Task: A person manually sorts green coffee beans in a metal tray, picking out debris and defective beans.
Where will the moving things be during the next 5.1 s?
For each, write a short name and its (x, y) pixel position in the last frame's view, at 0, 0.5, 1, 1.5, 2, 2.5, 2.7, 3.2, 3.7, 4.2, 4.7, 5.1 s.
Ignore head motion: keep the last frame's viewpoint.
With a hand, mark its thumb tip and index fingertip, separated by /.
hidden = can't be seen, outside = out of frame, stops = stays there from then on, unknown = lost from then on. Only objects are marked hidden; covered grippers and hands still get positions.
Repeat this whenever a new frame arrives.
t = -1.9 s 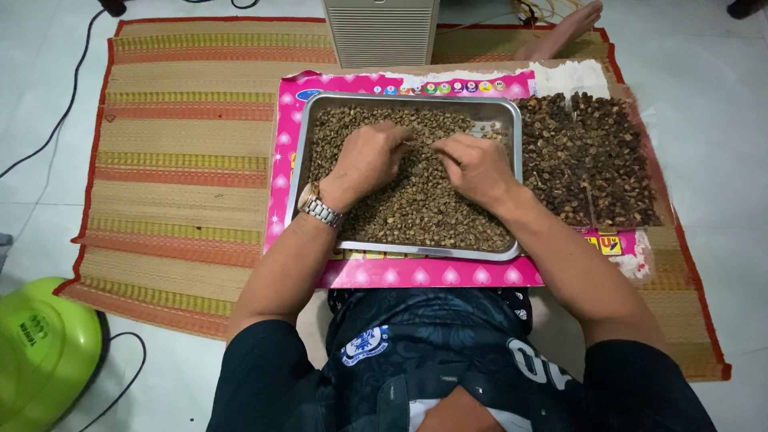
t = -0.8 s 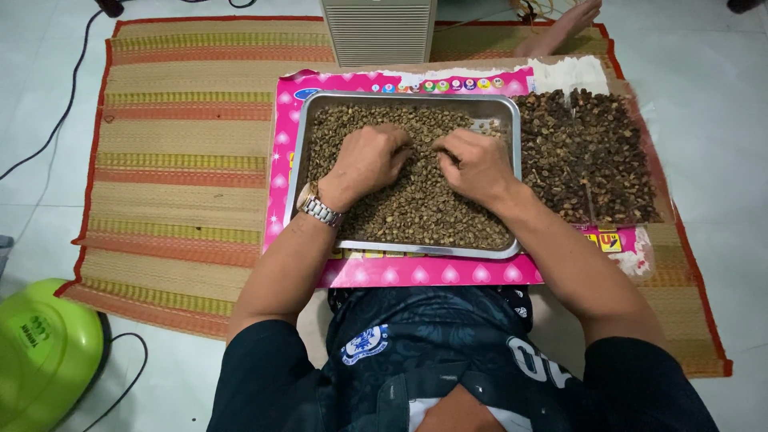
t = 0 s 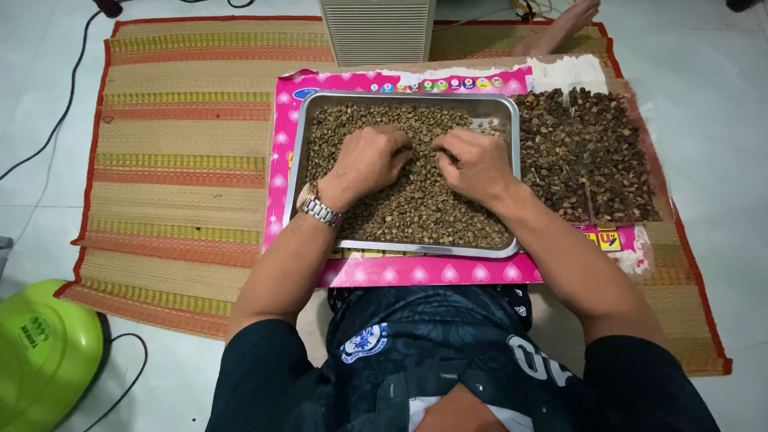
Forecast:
left hand: (405, 154)/(402, 151) (404, 156)/(403, 151) (403, 158)/(402, 153) (403, 159)/(402, 154) (404, 187)/(400, 182) (411, 157)/(411, 153) (406, 152)/(408, 152) (397, 118)/(409, 108) (372, 132)/(377, 120) (371, 141)/(370, 136) (368, 134)/(369, 131) (371, 132)/(369, 127)
right hand: (440, 151)/(435, 146) (442, 150)/(436, 146) (440, 149)/(435, 145) (438, 151)/(434, 145) (423, 179)/(424, 167) (426, 167)/(431, 164) (428, 166)/(437, 166) (432, 152)/(428, 142) (483, 131)/(473, 118) (449, 125)/(451, 130) (409, 158)/(400, 154) (439, 141)/(412, 126)

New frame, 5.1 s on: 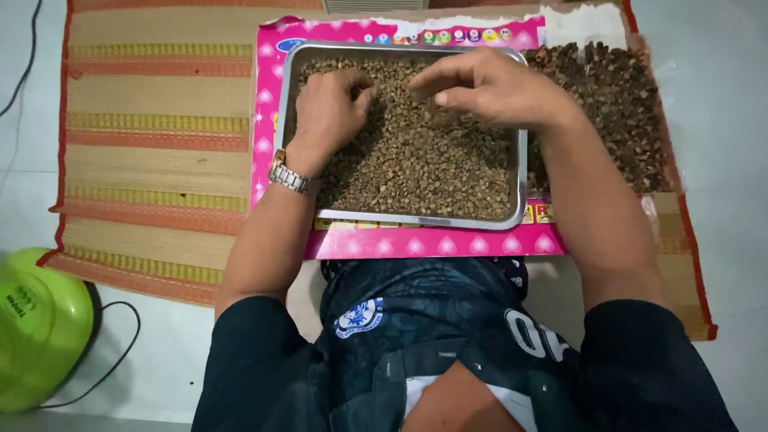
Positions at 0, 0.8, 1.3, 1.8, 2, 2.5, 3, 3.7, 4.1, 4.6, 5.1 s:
left hand: (368, 92)/(365, 87) (368, 97)/(368, 92) (368, 98)/(370, 93) (369, 98)/(371, 91) (367, 101)/(370, 94) (368, 100)/(371, 96) (368, 100)/(369, 94) (387, 114)/(391, 114) (380, 113)/(383, 104) (377, 77)/(390, 82) (360, 126)/(377, 126)
right hand: (445, 103)/(415, 85) (466, 99)/(458, 99) (468, 107)/(467, 95) (488, 79)/(472, 71) (444, 86)/(436, 80) (426, 98)/(424, 98) (453, 75)/(448, 85) (509, 91)/(502, 78) (441, 111)/(428, 111) (467, 86)/(456, 79) (453, 103)/(447, 100)

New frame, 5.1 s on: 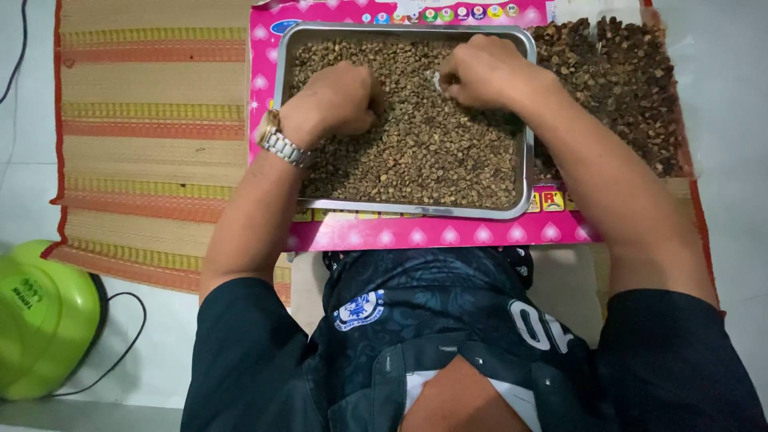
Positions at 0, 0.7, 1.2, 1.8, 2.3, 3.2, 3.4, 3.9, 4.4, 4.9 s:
left hand: (358, 115)/(377, 115) (363, 97)/(372, 85) (360, 100)/(374, 88) (359, 86)/(368, 76) (361, 89)/(369, 79) (373, 99)/(381, 89) stops
right hand: (456, 89)/(450, 85) (428, 69)/(431, 74) (426, 92)/(420, 92) (434, 76)/(421, 69) (445, 81)/(442, 77) (462, 94)/(449, 85) (458, 92)/(437, 82) (438, 107)/(435, 109) (436, 106)/(441, 115) (513, 84)/(510, 80)

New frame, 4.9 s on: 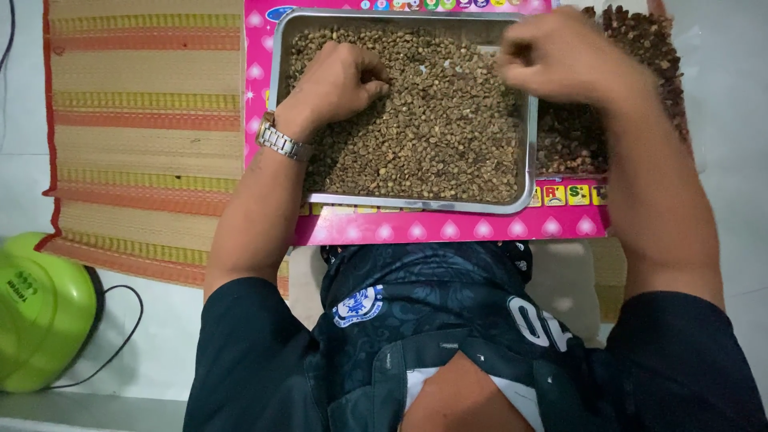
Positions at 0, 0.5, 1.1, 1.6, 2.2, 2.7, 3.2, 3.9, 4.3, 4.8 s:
left hand: (377, 90)/(384, 80) (441, 128)/(441, 119) (421, 119)/(422, 112) (420, 119)/(423, 113) (414, 115)/(415, 109) (425, 121)/(416, 114) (401, 130)/(405, 116) (464, 174)/(459, 166) (480, 147)/(473, 151) (374, 124)/(383, 118)
right hand: (515, 73)/(512, 69) (588, 67)/(586, 44) (501, 76)/(497, 65) (492, 69)/(487, 65) (606, 63)/(599, 54) (573, 65)/(579, 41) (499, 70)/(496, 57) (466, 53)/(447, 50) (479, 40)/(463, 37) (517, 101)/(523, 84)

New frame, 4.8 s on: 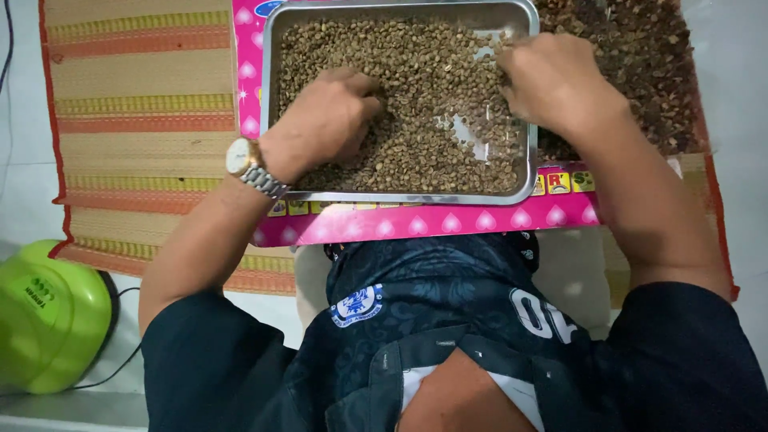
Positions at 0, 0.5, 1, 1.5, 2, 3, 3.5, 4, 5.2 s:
left hand: (365, 118)/(374, 112) (340, 88)/(347, 89) (355, 76)/(374, 68) (385, 82)/(393, 93) (434, 94)/(442, 95) (402, 63)/(414, 67) (424, 71)/(420, 72) (440, 31)/(434, 43) (344, 93)/(351, 86)
right hand: (514, 88)/(519, 70) (450, 132)/(435, 126) (450, 98)/(437, 92) (488, 80)/(477, 68) (497, 98)/(485, 87) (486, 97)/(480, 87) (485, 97)/(479, 88) (463, 65)/(457, 41) (613, 46)/(616, 23)

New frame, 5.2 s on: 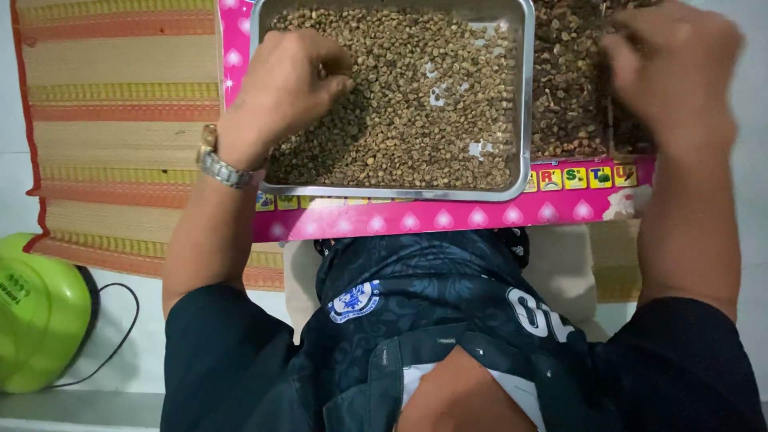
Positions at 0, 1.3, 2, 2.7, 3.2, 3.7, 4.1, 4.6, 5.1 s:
left hand: (341, 82)/(348, 75) (400, 94)/(403, 98) (420, 82)/(419, 83) (430, 80)/(430, 85) (432, 78)/(431, 81) (441, 48)/(438, 60) outside/(425, 15) outside/(427, 11) (418, 39)/(421, 30)
right hand: (616, 37)/(619, 14) (459, 68)/(455, 68) (451, 68)/(451, 79) (570, 50)/(585, 40) (468, 76)/(469, 72) (443, 57)/(434, 44) (489, 16)/(466, 11) (511, 16)/(483, 2) (602, 47)/(579, 13)

